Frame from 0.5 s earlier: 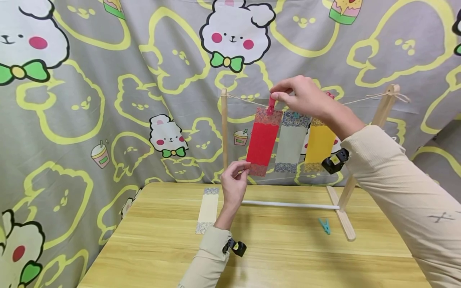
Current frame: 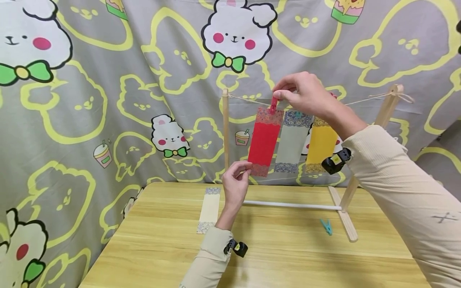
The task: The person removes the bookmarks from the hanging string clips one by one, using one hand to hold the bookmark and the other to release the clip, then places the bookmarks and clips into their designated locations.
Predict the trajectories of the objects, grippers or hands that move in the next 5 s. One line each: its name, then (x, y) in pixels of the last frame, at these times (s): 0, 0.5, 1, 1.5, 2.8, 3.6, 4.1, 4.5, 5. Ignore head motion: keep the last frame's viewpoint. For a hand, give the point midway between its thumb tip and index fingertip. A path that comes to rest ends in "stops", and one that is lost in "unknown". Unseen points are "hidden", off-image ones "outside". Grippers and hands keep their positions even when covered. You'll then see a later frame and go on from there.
red bookmark: (264, 142) (262, 142) (259, 142) (254, 143) (240, 143) (235, 145) (229, 148) (228, 151) (215, 153)
red clothespin: (274, 103) (276, 96) (278, 92) (284, 91) (305, 110) (325, 123) (336, 131) (343, 138) (352, 146)
left hand: (251, 168) (250, 167) (247, 168) (243, 170) (233, 171) (227, 175) (222, 177) (220, 180) (209, 182)
right hand: (275, 93) (279, 84) (281, 79) (289, 78) (312, 103) (334, 115) (346, 127) (355, 133) (365, 143)

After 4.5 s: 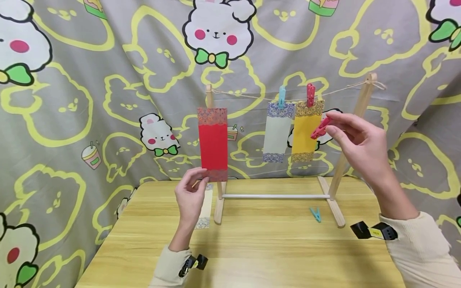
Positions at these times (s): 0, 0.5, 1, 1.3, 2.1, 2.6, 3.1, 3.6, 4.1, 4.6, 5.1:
red bookmark: (214, 146) (202, 149) (201, 154) (198, 156) (185, 159) (182, 162) (178, 165) (178, 167) (178, 171) (179, 174) (180, 177)
red clothespin: (321, 128) (329, 135) (336, 145) (344, 152) (352, 164) (352, 171) (347, 177) (342, 179) (335, 180) (328, 183) (320, 186)
left hand: (207, 175) (196, 177) (193, 183) (190, 185) (179, 185) (172, 187) (170, 190) (168, 193) (168, 195) (170, 197) (171, 199)
right hand: (332, 123) (341, 132) (350, 142) (359, 147) (367, 162) (366, 170) (360, 174) (352, 175) (346, 177) (339, 178) (329, 181)

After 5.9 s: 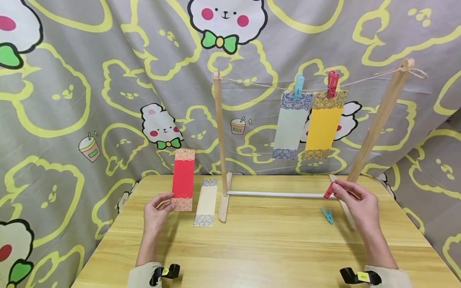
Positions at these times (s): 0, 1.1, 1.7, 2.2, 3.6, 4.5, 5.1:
red bookmark: (183, 179) (184, 188) (186, 193) (188, 195) (190, 199) (188, 199) (184, 201)
red clothespin: (329, 191) (320, 201) (315, 206) (312, 210) (310, 213) stops
left hand: (173, 201) (173, 209) (174, 212) (174, 214) stops
right hand: (338, 186) (325, 194) (319, 197) (313, 200) (308, 206) (308, 209) (312, 203)

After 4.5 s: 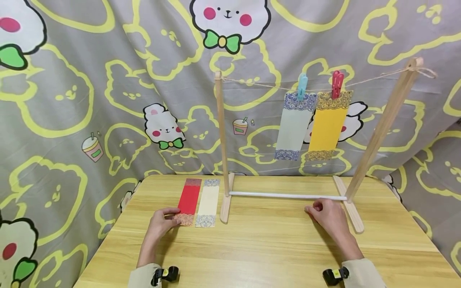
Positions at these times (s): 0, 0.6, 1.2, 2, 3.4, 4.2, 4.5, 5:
left hand: (178, 218) (178, 217) (177, 210) (186, 199) (208, 195) (234, 181) (239, 178) (248, 172)
right hand: (311, 211) (316, 205) (324, 199) (334, 191) (336, 186) (332, 179) (331, 177) (333, 163)

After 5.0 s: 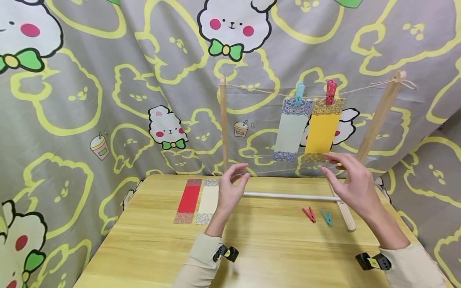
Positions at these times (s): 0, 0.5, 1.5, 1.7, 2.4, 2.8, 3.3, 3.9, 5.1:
left hand: (249, 171) (257, 169) (275, 161) (278, 159) (275, 159) (273, 160) stops
right hand: (327, 164) (325, 156) (324, 126) (322, 121) (316, 98) (313, 84) (306, 82) (303, 79) (302, 78)

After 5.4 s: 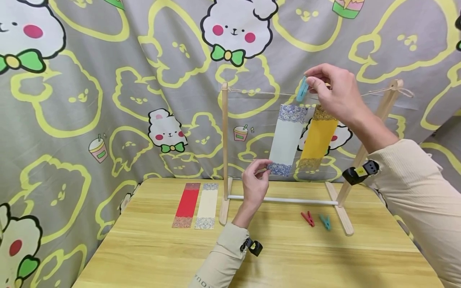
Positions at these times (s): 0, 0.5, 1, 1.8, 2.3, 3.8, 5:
pale blue bookmark: (287, 141) (280, 143) (274, 143) (269, 144) (263, 146) (234, 151) (205, 155)
light blue clothespin: (303, 90) (305, 86) (311, 89) (328, 105) (337, 112) (339, 141) (339, 167)
left hand: (271, 167) (265, 169) (259, 171) (254, 173) (248, 175) (221, 181) (194, 184)
right hand: (308, 76) (311, 74) (318, 80) (338, 99) (347, 105) (351, 138) (354, 166)

